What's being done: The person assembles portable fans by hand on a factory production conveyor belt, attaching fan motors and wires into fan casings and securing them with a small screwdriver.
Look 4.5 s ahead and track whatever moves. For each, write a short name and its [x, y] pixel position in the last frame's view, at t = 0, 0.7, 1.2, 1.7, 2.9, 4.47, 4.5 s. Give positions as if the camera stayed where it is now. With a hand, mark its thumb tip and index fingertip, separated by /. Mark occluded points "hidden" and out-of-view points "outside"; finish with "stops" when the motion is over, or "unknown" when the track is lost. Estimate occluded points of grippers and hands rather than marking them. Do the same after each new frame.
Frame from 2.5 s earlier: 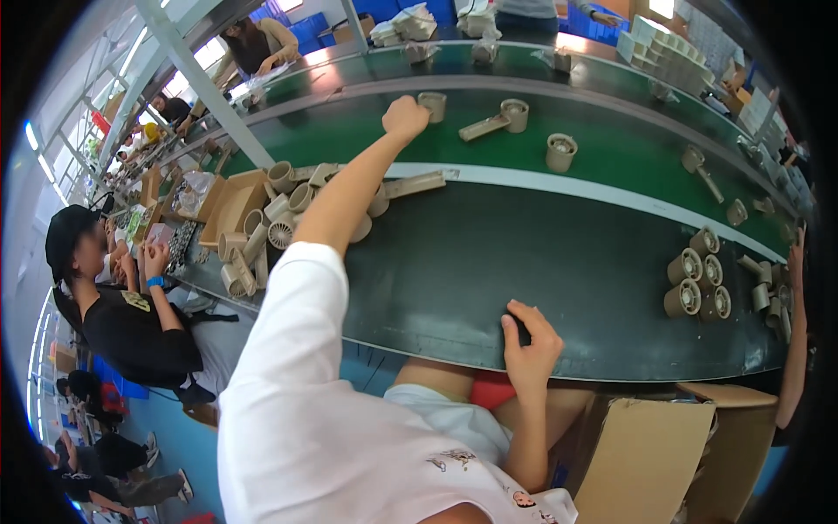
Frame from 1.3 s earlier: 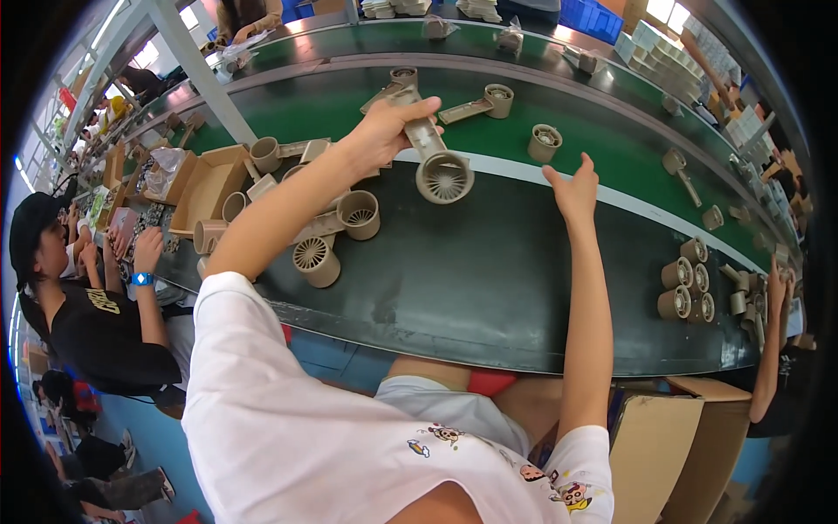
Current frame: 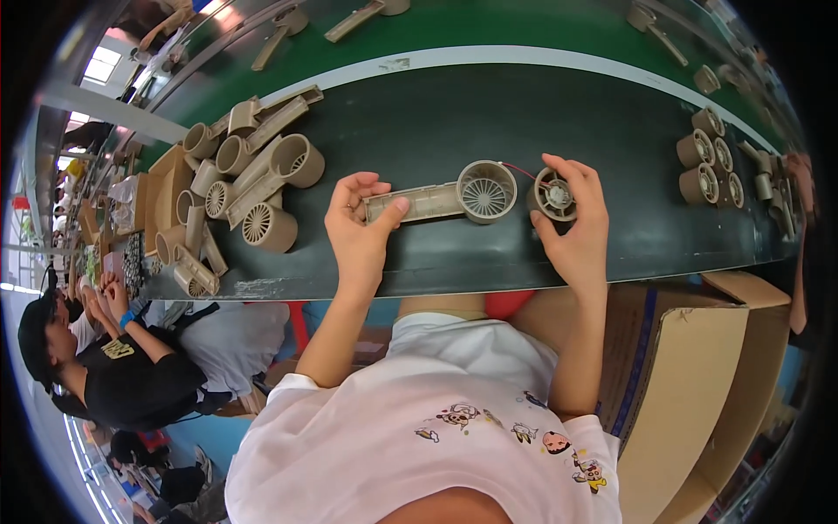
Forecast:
beige fan casing: [452, 198] [461, 195] [461, 195] [461, 195] [468, 200] [469, 220] [468, 222]
round fan motor with red wire: [554, 195] [543, 239] [534, 243] [551, 248] [558, 188] [513, 198] [511, 200]
left hand: [402, 199]/[374, 179] [484, 220]/[487, 211] [464, 227]/[476, 237] [471, 235]/[480, 252] [454, 221]/[457, 191] [467, 212]/[469, 206] [466, 213]/[469, 206]
right hand: [539, 214]/[547, 162] [515, 250]/[551, 185] [497, 253]/[515, 221] [507, 266]/[531, 239] [527, 201]/[533, 178] [505, 228]/[523, 203] [506, 231]/[524, 205]

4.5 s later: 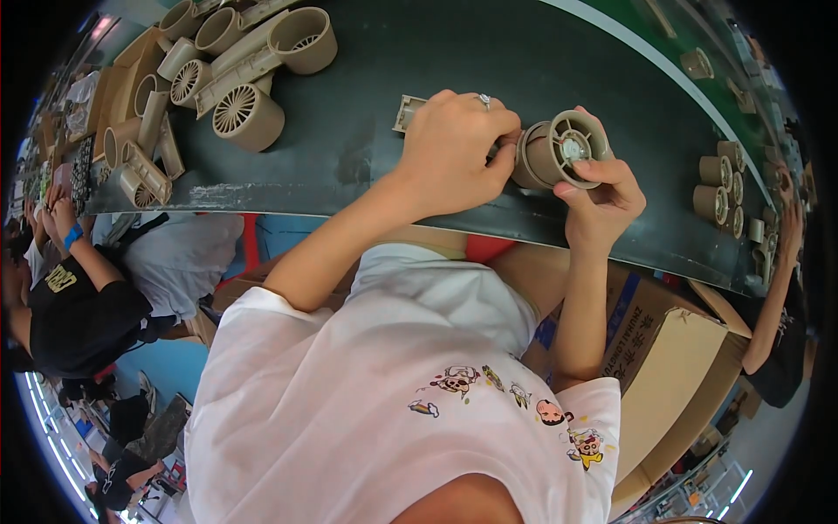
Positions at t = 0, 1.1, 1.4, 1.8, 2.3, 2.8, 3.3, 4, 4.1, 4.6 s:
beige fan casing: [519, 157] [504, 150] [497, 149] [500, 139] outside hidden hidden hidden hidden hidden
round fan motor with red wire: [567, 149] [549, 157] [541, 159] [560, 142] outside hidden hidden hidden hidden hidden
beige fan casing: [278, 55] [278, 55] [278, 55] [278, 55] [278, 55] [278, 55] [295, 41] [406, 19] [403, 28] [495, 125]
round fan motor with red wire: [695, 63] [695, 63] [695, 63] [695, 63] [695, 63] [695, 63] [695, 63] [695, 63] [695, 63] outside
left hand: [502, 146]/[507, 140] [475, 143]/[467, 140] [452, 140]/[452, 134] [446, 136]/[440, 131] outside outside [294, 69]/[320, 1] outside outside [521, 164]/[538, 77]
right hand: [549, 179]/[576, 159] [550, 198]/[556, 172] [547, 190]/[546, 173] [548, 181]/[544, 152] [546, 165]/[552, 142] [546, 163]/[553, 144] [550, 159]/[555, 141] [637, 36]/[669, 35] [627, 24]/[670, 23] outside

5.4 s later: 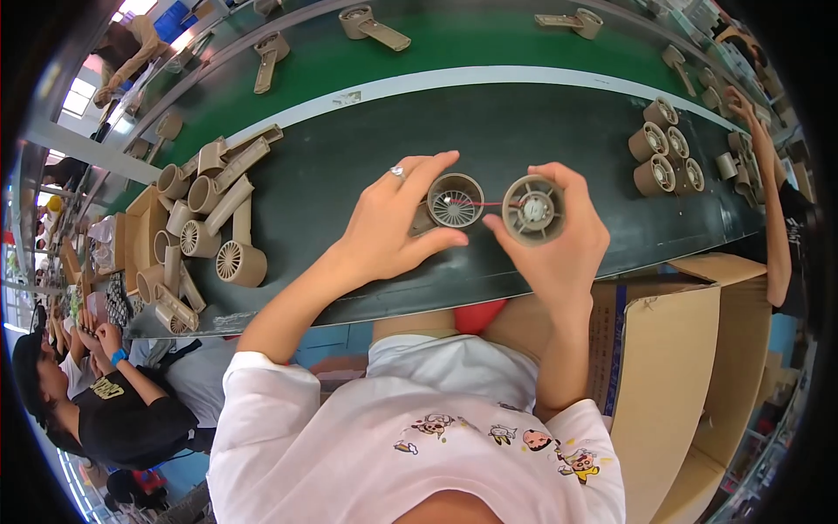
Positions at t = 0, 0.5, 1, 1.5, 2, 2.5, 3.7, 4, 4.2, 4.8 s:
beige fan casing: [443, 207] [442, 206] [442, 206] [442, 206] [442, 206] [448, 210] [442, 227] [436, 224] [436, 227] [425, 224]
round fan motor with red wire: [534, 210] [451, 215] [453, 216] [459, 231] [406, 225] [398, 196] [378, 208] [395, 208] [409, 212] [407, 220]
left hand: [465, 241]/[452, 155] [432, 240]/[447, 248] [434, 235]/[435, 264] [436, 250]/[436, 274] [432, 248]/[421, 266] [431, 244]/[424, 208] [440, 227]/[440, 226] [439, 222]/[435, 219] [439, 221]/[435, 220] [431, 221]/[423, 219]
right hand: [494, 217]/[539, 170] [449, 242]/[482, 195] [472, 253]/[496, 216] [475, 263]/[505, 235] [456, 245]/[472, 223] [484, 197]/[496, 183] [465, 230]/[469, 206] [472, 230]/[486, 213] [482, 230]/[496, 214] [481, 234]/[478, 216]

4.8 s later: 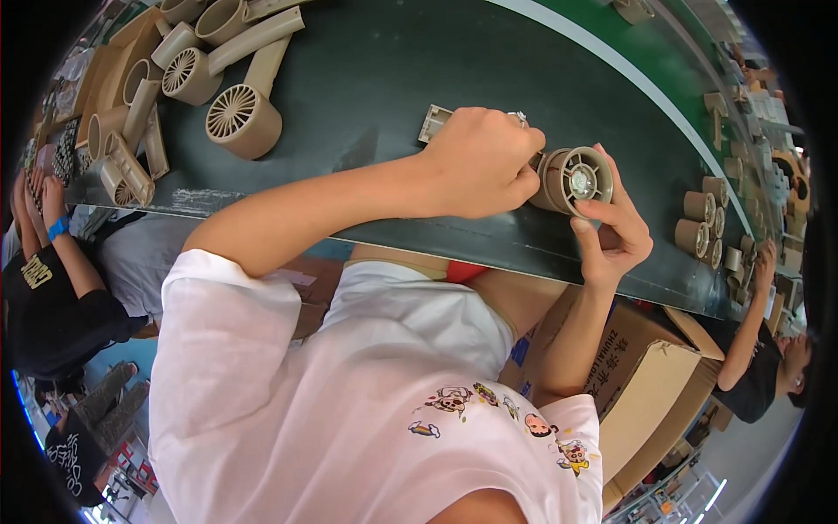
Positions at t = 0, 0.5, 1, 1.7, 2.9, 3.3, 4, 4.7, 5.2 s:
beige fan casing: [540, 177] [530, 171] [546, 170] outside hidden hidden hidden hidden hidden
round fan motor with red wire: [577, 181] [564, 182] [586, 185] outside hidden hidden hidden hidden hidden
beige fan casing: [247, 109] [247, 109] [247, 109] [247, 109] [255, 109] [339, 101] [565, 162] [546, 192] [548, 188]
round fan motor with red wire: [691, 237] [691, 237] [691, 237] [691, 237] [691, 237] [691, 237] [691, 237] [689, 234] [615, 229]
left hand: [518, 167]/[510, 161] [494, 143]/[478, 133] [480, 142]/[470, 139] outside [271, 122]/[262, 61] [329, 146]/[360, 73] [563, 173]/[558, 136] [538, 184]/[567, 166] [498, 201]/[555, 152]
right hand: [567, 210]/[579, 195] [558, 213]/[561, 196] [549, 210]/[554, 202] [545, 191]/[560, 177] [564, 200]/[569, 196] [557, 203]/[569, 194] [528, 194]/[595, 169] [671, 222]/[708, 240] [589, 229]/[607, 209]

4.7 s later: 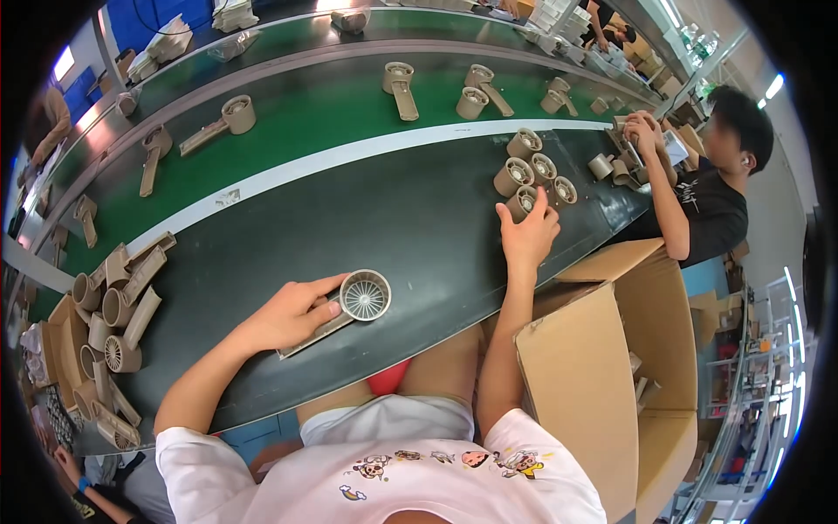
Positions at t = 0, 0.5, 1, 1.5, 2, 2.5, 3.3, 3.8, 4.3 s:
round fan motor with red wire: [525, 203] [425, 282] [446, 280] [446, 289] [378, 327] [387, 333] [366, 350] [405, 298] [360, 297]
left hand: [339, 308]/[356, 274] [328, 336]/[337, 274] [336, 341]/[333, 269] [343, 335]/[357, 289] [343, 337]/[349, 333] [343, 344]/[349, 350] [324, 342]/[319, 345] [316, 331]/[320, 289] [319, 319]/[328, 291]
right hand: [502, 212]/[544, 188] [407, 299]/[400, 279] [427, 294]/[462, 253] [436, 297]/[459, 249] [380, 339]/[379, 284] [371, 353]/[377, 330] [355, 362]/[352, 351] [411, 310]/[405, 295] [396, 305]/[377, 294]

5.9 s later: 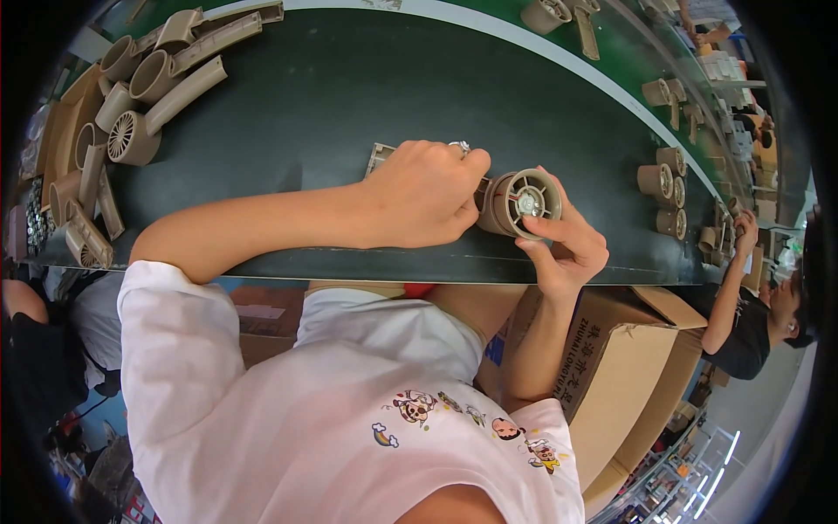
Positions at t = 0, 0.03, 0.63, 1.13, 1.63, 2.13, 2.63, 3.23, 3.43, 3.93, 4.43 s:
beige fan casing: [483, 203] [482, 203] [484, 213] [522, 130] outside hidden hidden hidden hidden hidden hidden
round fan motor with red wire: [525, 203] [525, 204] [513, 215] [619, 136] outside hidden hidden hidden hidden hidden hidden
beige fan casing: [185, 28] [185, 28] [185, 28] [185, 28] [185, 28] [185, 28] outside [313, 20] [355, 77] [404, 145] [432, 166]
round fan motor with red wire: [545, 14] [545, 14] [545, 14] [545, 14] [545, 14] [545, 14] [545, 14] [545, 14] [545, 14] outside [589, 172]
left hand: [459, 193]/[455, 184] [458, 192]/[454, 183] [416, 189]/[416, 180] [328, 134]/[320, 131] outside [215, 28]/[244, 14] outside [284, 13]/[310, 4] [310, 43]/[314, 32] [347, 100]/[342, 83] [352, 147]/[343, 140]
right hand: [511, 241]/[525, 215] [509, 240]/[524, 215] [497, 240]/[499, 225] [479, 241]/[490, 208] [458, 221]/[464, 199] [468, 222]/[472, 204] [467, 222]/[473, 204] [494, 97]/[498, 75] [452, 25]/outside outside [556, 176]/[574, 130]

